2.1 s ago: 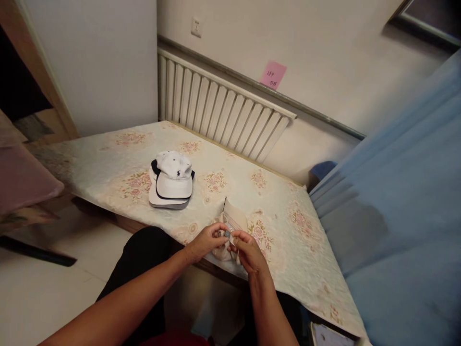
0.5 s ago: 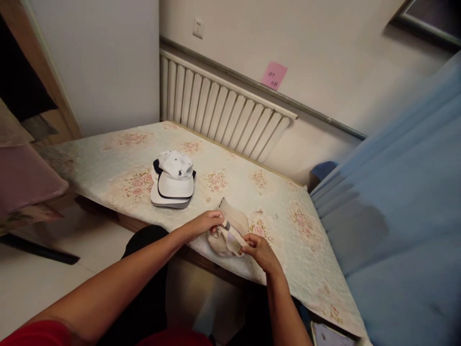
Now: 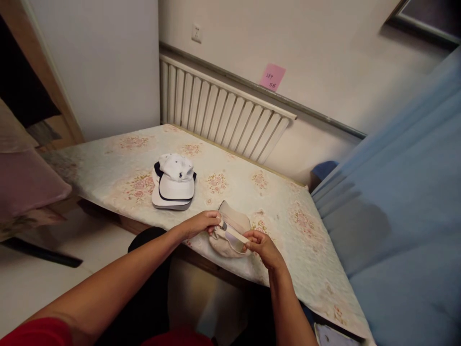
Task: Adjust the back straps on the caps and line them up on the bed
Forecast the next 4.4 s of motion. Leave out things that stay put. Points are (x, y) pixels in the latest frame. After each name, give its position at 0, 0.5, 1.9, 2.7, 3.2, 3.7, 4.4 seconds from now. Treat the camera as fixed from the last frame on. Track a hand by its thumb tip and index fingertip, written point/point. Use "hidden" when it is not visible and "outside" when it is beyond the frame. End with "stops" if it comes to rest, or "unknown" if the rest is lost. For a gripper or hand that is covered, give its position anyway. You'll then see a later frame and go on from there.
beige baseball cap: (230, 233) (233, 238) (233, 241) (232, 239) (234, 241) (232, 242) (241, 228)
left hand: (223, 222)/(221, 225) (230, 230)/(227, 231) (229, 233)/(230, 230) (226, 242)/(227, 240) (225, 240)/(234, 235) (229, 238)/(228, 241) (241, 212)/(232, 214)
right hand: (245, 243)/(243, 238) (235, 234)/(233, 234) (235, 238)/(234, 233) (233, 243)/(234, 239) (235, 245)/(235, 242) (236, 245)/(233, 242) (219, 266)/(218, 260)

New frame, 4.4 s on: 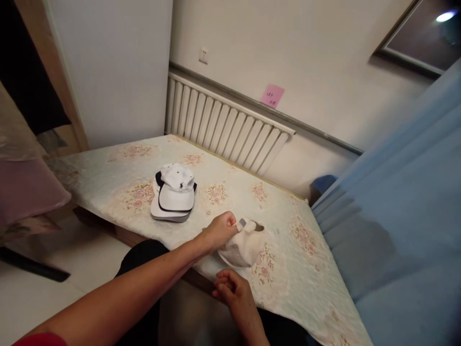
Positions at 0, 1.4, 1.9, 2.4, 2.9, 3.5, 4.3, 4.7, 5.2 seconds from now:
beige baseball cap: (243, 244) (241, 239) (259, 235) (251, 242) (248, 236) (241, 239) stops
left hand: (243, 227)/(234, 228) (242, 235)/(241, 218) (238, 230)/(241, 231) (230, 230)/(228, 233) (227, 236)/(225, 240) (217, 243)/(218, 246) (224, 252)/(227, 247) (222, 250)/(224, 247) (223, 247)/(220, 249)
right hand: (218, 285)/(217, 279) (250, 239)/(237, 224) (260, 223)/(256, 219) (253, 226)/(247, 226) (243, 228)/(240, 227) (229, 237)/(230, 240) (224, 243)/(222, 245) (228, 247)/(229, 248) (227, 250)/(229, 247)

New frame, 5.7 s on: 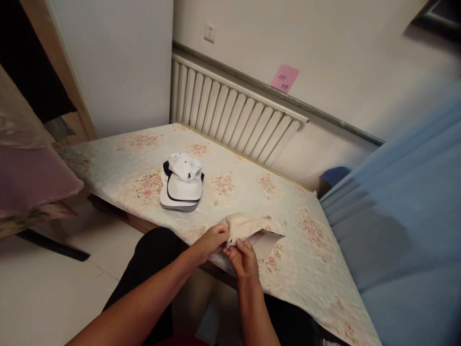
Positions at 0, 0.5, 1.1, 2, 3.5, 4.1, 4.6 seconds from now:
right hand: (236, 240)/(239, 241) (235, 240)/(237, 236) (236, 239)/(237, 235) (234, 239)/(237, 236) (233, 240)/(235, 232) (233, 240)/(234, 237) (232, 241)/(234, 239)

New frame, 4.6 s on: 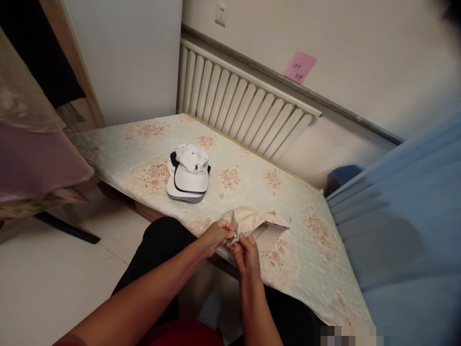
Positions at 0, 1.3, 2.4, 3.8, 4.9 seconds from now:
beige baseball cap: (253, 227) (249, 226) (249, 226) (251, 231) (265, 225)
left hand: (235, 235)/(232, 231) (234, 237)/(231, 236) (232, 236)/(230, 237) (224, 226)/(224, 232) (248, 212)/(254, 204)
right hand: (239, 234)/(240, 231) (238, 236)/(240, 229) (236, 237)/(240, 232) (261, 217)/(263, 218) (286, 236)/(283, 228)

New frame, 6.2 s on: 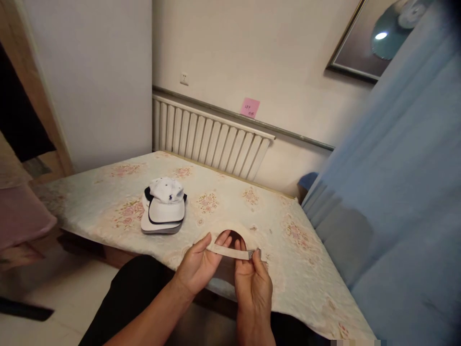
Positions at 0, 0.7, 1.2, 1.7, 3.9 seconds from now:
beige baseball cap: (233, 244) (228, 243) (232, 212) (219, 227) (212, 226)
left hand: (213, 235)/(217, 228) (202, 227)/(210, 220) (214, 201)/(222, 195) (203, 215)/(213, 216) (203, 213)/(213, 216)
right hand: (256, 248)/(258, 242) (248, 247)/(251, 236) (250, 214)/(252, 209) (234, 240)/(234, 235) unknown

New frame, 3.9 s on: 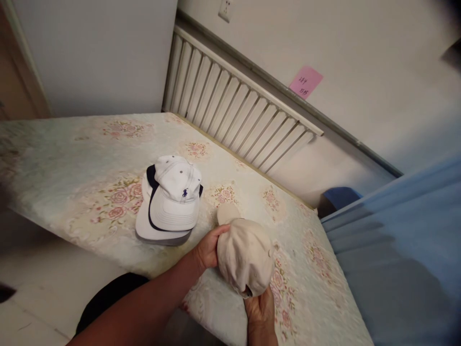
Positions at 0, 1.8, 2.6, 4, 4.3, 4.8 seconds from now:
beige baseball cap: (243, 252) (253, 243) (260, 265) (249, 261) (249, 261) (248, 257)

